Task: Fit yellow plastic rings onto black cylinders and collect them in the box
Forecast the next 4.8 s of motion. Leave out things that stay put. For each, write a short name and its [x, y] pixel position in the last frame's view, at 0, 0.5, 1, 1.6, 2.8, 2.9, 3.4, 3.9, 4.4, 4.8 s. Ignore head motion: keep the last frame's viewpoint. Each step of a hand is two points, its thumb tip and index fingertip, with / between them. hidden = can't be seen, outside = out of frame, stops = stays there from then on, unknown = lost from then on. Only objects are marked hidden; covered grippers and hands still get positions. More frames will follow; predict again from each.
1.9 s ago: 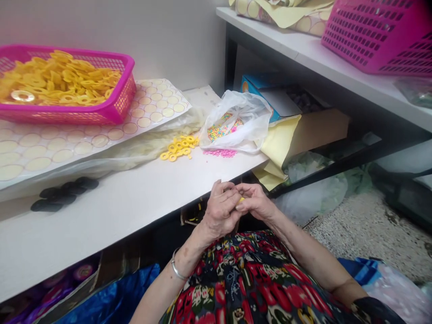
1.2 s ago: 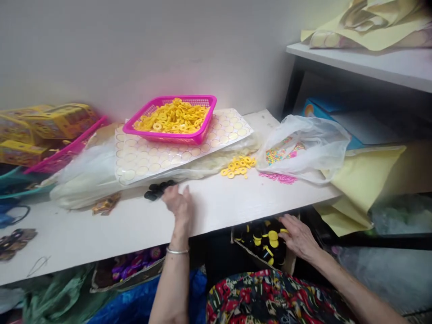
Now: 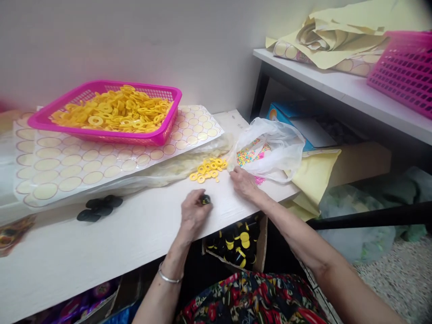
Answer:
black cylinder: [205, 200] [221, 199] [221, 200] [222, 199] [222, 199] [223, 199] [221, 200] [221, 200] [220, 198] [219, 197]
left hand: [207, 203]/[205, 191] [227, 205]/[222, 193] [226, 205]/[223, 198] [227, 204]/[224, 197] [228, 204]/[224, 197] [229, 204]/[225, 198] [225, 203]/[226, 200] [228, 203]/[226, 199] [225, 203]/[222, 197] [217, 206]/[218, 189]
right hand: [236, 179]/[232, 182] [231, 178]/[231, 181] [236, 198]/[235, 201] [240, 194]/[237, 197] [240, 205]/[237, 209] [237, 201]/[233, 204] [224, 197]/[224, 202] [225, 197]/[222, 199] [221, 178]/[223, 181] [221, 175]/[218, 176]

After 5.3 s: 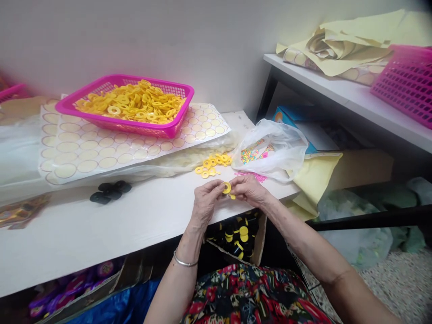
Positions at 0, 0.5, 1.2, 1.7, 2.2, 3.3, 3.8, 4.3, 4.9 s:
black cylinder: [222, 190] [223, 190] [223, 190] [224, 188] [222, 192] [238, 207] [270, 232] [283, 247] [281, 240]
yellow plastic ring with tab: [227, 189] [230, 211] [226, 189] [225, 187] [222, 192] [237, 202] [270, 227] [281, 243] [280, 236]
left hand: [223, 186]/[223, 183] [227, 209]/[227, 205] [214, 190]/[213, 188] [221, 185]/[223, 185] [221, 184]/[223, 185] [246, 210]/[242, 201] [284, 239]/[285, 227] [304, 269]/[299, 244] [299, 250]/[302, 242]
right hand: [229, 193]/[227, 189] [232, 209]/[224, 208] [223, 196]/[224, 188] [220, 193]/[223, 189] [223, 184]/[219, 188] [241, 199]/[237, 201] [276, 246]/[269, 226] [312, 247]/[288, 239] [301, 242]/[286, 229]

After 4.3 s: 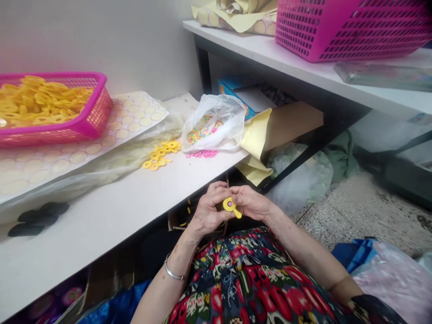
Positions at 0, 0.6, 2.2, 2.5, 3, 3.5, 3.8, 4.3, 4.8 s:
black cylinder: [227, 207] [228, 202] [203, 210] hidden hidden hidden hidden hidden hidden
yellow plastic ring with tab: [229, 205] [231, 200] [203, 208] hidden hidden hidden hidden hidden hidden
black cylinder: hidden hidden hidden hidden hidden [70, 201] [73, 205] [51, 213] [51, 213]
black cylinder: hidden hidden hidden hidden hidden hidden hidden [71, 206] [123, 184]
yellow plastic ring with tab: hidden hidden [154, 168] [162, 176] stops
left hand: [238, 217]/[236, 199] [238, 204]/[239, 196] [160, 172]/[161, 175] [55, 210]/[32, 220] [64, 205]/[47, 210] [80, 201]/[72, 202] [83, 204]/[72, 204] [66, 212]/[59, 206] [72, 222]/[49, 219]

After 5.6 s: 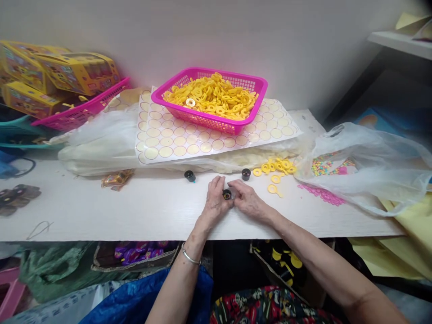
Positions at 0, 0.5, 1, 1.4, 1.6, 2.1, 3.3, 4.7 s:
black cylinder: [190, 176] [190, 176] [190, 176] [190, 176] [190, 176] [190, 176] [194, 180] [239, 178]
black cylinder: [205, 190] [218, 189] [248, 180] stops
black cylinder: [227, 194] [227, 195] [258, 184] stops
left hand: [232, 198]/[226, 178] [217, 203]/[213, 176] [197, 181]/[193, 186] [187, 179]/[190, 182] [187, 173]/[189, 174] [202, 181]/[202, 183] [200, 186]/[198, 179] [235, 184]/[235, 176]
right hand: [239, 201]/[226, 187] [231, 202]/[224, 197] [243, 199]/[241, 188] [250, 208]/[247, 198] [254, 214]/[250, 203] [254, 218]/[250, 210] [266, 216]/[262, 210] [272, 220]/[271, 223]

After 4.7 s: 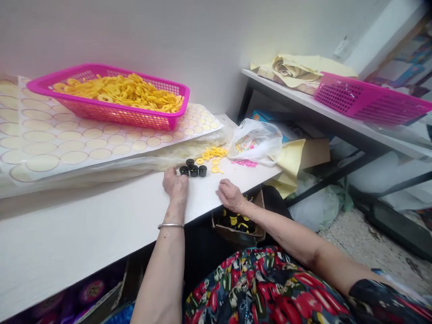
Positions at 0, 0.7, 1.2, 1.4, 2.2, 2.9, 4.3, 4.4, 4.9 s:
black cylinder: [184, 170] [184, 170] [182, 172] [189, 179] [230, 175] [231, 173] stops
left hand: [182, 177]/[180, 171] [180, 177]/[179, 170] [188, 176]/[184, 169] [194, 183]/[190, 176] [234, 179]/[228, 172] [236, 175]/[228, 171] [219, 172]/[218, 172] stops
right hand: [219, 192]/[219, 194] [220, 192]/[220, 198] [231, 194]/[232, 197] [254, 183]/[254, 185] [252, 149]/[251, 152] [248, 143]/[246, 147] [216, 166]/[213, 169] [219, 164]/[217, 166] [251, 142]/[248, 145]

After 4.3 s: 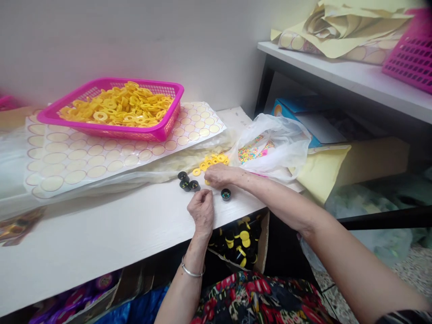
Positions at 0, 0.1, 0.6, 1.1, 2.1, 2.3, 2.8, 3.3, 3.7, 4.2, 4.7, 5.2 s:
left hand: [209, 193]/[209, 192] [208, 193]/[208, 191] [210, 192]/[210, 191] [211, 193]/[212, 192] [223, 201]/[222, 187] [230, 199]/[225, 190] [230, 199]/[225, 191] [230, 199]/[226, 190] [230, 199]/[225, 190] [230, 199]/[228, 193] [227, 200]/[228, 194] [231, 199]/[228, 195]
right hand: [209, 182]/[206, 185] [212, 180]/[210, 182] [258, 150]/[255, 153] [256, 178]/[255, 182] [245, 194]/[244, 199] [241, 191]/[240, 196] [240, 197]/[240, 203] [241, 188]/[242, 192] [243, 185]/[243, 189] [230, 189]/[229, 193] [226, 192]/[225, 196] [228, 193]/[226, 195]

